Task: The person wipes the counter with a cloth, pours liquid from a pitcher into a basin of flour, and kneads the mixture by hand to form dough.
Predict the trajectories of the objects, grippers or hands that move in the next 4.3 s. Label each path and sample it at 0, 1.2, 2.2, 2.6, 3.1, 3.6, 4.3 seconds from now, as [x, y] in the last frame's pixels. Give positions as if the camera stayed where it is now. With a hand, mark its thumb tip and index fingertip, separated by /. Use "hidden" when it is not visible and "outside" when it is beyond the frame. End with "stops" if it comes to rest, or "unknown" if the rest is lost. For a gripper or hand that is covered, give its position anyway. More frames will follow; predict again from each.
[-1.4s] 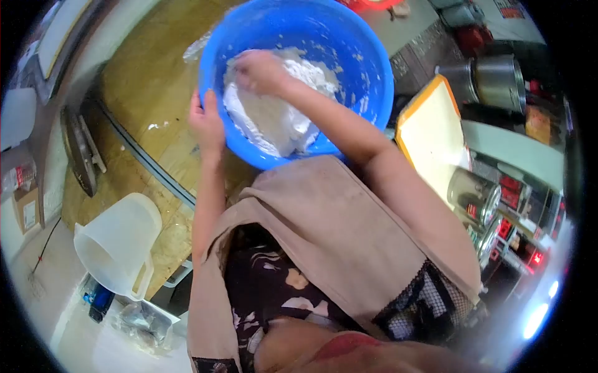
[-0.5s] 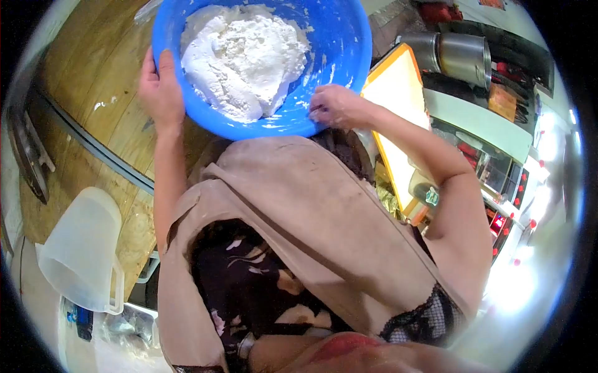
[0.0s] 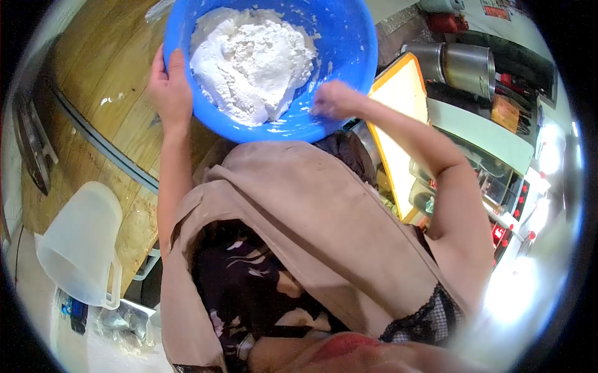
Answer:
white dough: [252, 64] [251, 66] [249, 76] [254, 74] [251, 63] [245, 68] [255, 73]
left hand: [176, 51]/[173, 43] [176, 51]/[174, 42] [175, 45]/[169, 40] [178, 33]/[173, 26] [169, 55]/[177, 51] [170, 57]/[162, 53] [171, 46]/[171, 42]
right hand: [320, 109]/[321, 106] [284, 92]/[281, 90] [196, 43]/[202, 46] [259, 85]/[249, 64] outside [197, 35]/[209, 44] [277, 56]/[269, 45]

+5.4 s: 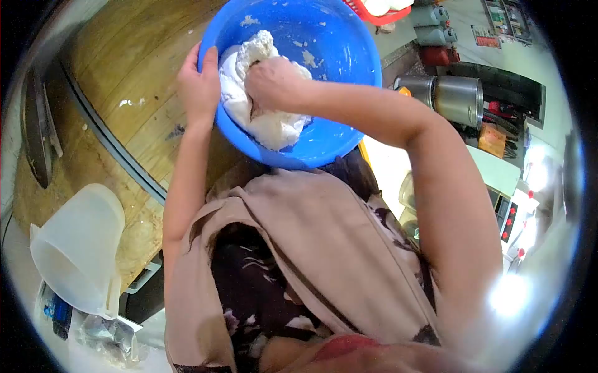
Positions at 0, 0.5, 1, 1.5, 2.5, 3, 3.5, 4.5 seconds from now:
white dough: [263, 95] [271, 89] [275, 102] [268, 86] [279, 107] [270, 89] [269, 96] [276, 89]
left hand: [213, 48]/[208, 45] [217, 48]/[212, 42] [213, 48]/[205, 41] [238, 3]/[230, 1] [210, 57]/[208, 52] [207, 48]/[210, 50] [205, 68]/[202, 64] [214, 31]/[214, 38]
right hand: [260, 95]/[266, 89] [291, 31]/[294, 36] [235, 60]/[242, 80] [266, 86]/[272, 70] [312, 105]/[310, 105] [316, 38]/[313, 36] [225, 52]/[228, 58] [370, 62]/[361, 56]

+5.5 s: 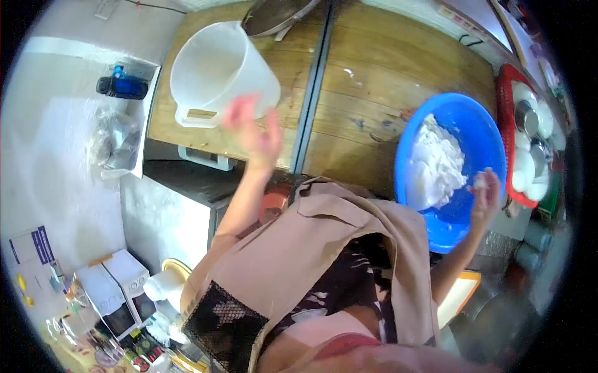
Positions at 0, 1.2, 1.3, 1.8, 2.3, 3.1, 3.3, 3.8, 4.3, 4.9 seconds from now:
translucent plastic pitcher: [222, 76] [246, 74] [266, 73] [374, 119] [404, 139] [414, 147] [397, 138] [416, 147] [317, 78] [256, 67]
left hand: [270, 108]/[258, 95] [178, 83]/[187, 86] [194, 69]/[200, 71] [373, 114]/[352, 63] [440, 168]/[420, 117] [455, 179]/[436, 138] [422, 157]/[417, 106] [452, 179]/[439, 138] [258, 47]/[274, 48] [207, 80]/[190, 88]
right hand: [481, 180]/[486, 169] [439, 167]/[440, 164] [440, 163]/[441, 159] [471, 177]/[465, 169] [451, 159]/[447, 152] [440, 157]/[440, 153] [441, 157]/[441, 153] [442, 158]/[440, 153] [457, 178]/[458, 176] [479, 169]/[477, 166]

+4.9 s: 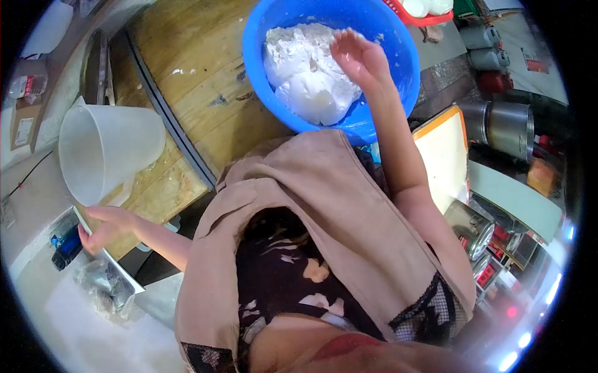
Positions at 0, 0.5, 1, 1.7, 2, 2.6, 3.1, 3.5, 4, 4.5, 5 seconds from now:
blue plastic basin: [331, 65] [331, 65] [330, 63] [336, 59] [337, 61] [331, 51] [335, 57] stops
white dough: [311, 74] [311, 74] [311, 74] [317, 81] [314, 77] [311, 78] [323, 89] [310, 72] [309, 80] [335, 76] [326, 73]
left hand: [83, 213]/[83, 228] [249, 69]/[240, 56] [255, 42]/[250, 36] [260, 31]/[252, 26] [268, 18]/[260, 13] [250, 40]/[246, 37] [250, 28]/[250, 30] outside [247, 30]/[242, 27] [259, 17]/[256, 15] [248, 29]/[249, 29]
right hand: [352, 32]/[346, 31] [353, 36]/[345, 36] [356, 11]/[344, 9] [310, 59]/[317, 65] [318, 84]/[321, 64] [299, 32]/[302, 33] [329, 83]/[327, 80] [312, 79]/[316, 63] [261, 46]/[268, 59] [351, 86]/[345, 73] [365, 51]/[363, 54]

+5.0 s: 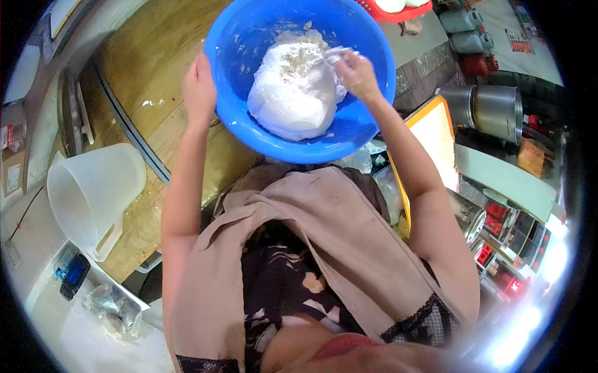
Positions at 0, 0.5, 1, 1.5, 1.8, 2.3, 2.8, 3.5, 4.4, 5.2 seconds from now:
blue plastic basin: [300, 75] [299, 71] [299, 68] [299, 63] [296, 65] [302, 71] [294, 65] [297, 84] [288, 97] [283, 90]
white dough: [294, 88] [282, 89] [283, 88] [281, 72] [276, 79] [274, 77] [284, 82] [276, 97] [263, 118] [271, 101]
left hand: [205, 58]/[208, 55] [210, 52]/[207, 52] [217, 30]/[218, 31] [214, 76]/[213, 68] [212, 50]/[211, 45] outside [211, 77]/[210, 70] [241, 11]/[240, 11] [203, 43]/[206, 50] [194, 119]/[204, 109]
right hand: [334, 60]/[333, 62] [249, 49]/[240, 53] [285, 112]/[282, 97] [288, 16]/[293, 22] [250, 43]/[244, 47] [283, 83]/[285, 70] [265, 30]/[261, 31] [293, 101]/[292, 89] [266, 116]/[283, 107] [252, 51]/[264, 52]

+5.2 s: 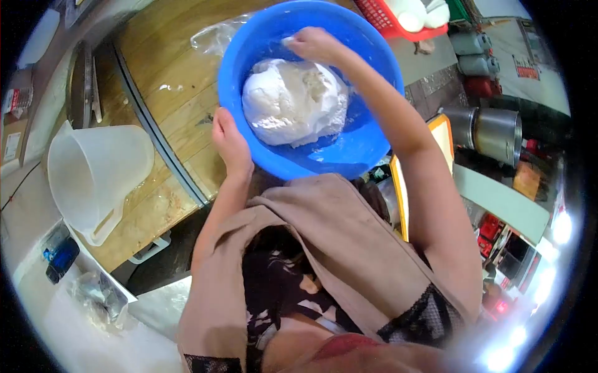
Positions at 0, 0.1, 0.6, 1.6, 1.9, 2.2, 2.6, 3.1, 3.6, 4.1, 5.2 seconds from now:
blue plastic basin: [311, 91] [306, 86] [313, 87] [301, 94] [302, 89] [300, 87] [290, 84] [297, 95] [293, 95] [295, 95] [294, 80]
white dough: [294, 102] [287, 105] [301, 118] [285, 107] [284, 106] [276, 94] [274, 96] [290, 118] [275, 103] [277, 113] [270, 93]
left hand: [220, 107]/[230, 100] [217, 95]/[218, 88] [241, 31]/[245, 31] [221, 38]/[222, 39] [238, 20]/[237, 19] [223, 22]/[221, 28] [204, 99]/[202, 91] [225, 35]/[224, 31] [205, 102]/[202, 89] [204, 59]/[203, 53] [201, 64]/[199, 63]
right hand: [284, 50]/[293, 53] [243, 65]/[242, 65] [321, 140]/[320, 127] [272, 75]/[285, 83] [306, 125]/[301, 110] [306, 113]/[304, 103] [223, 63]/[230, 67] [316, 125]/[311, 118] [295, 79]/[308, 84] [259, 92]/[282, 97] [230, 57]/[234, 64]

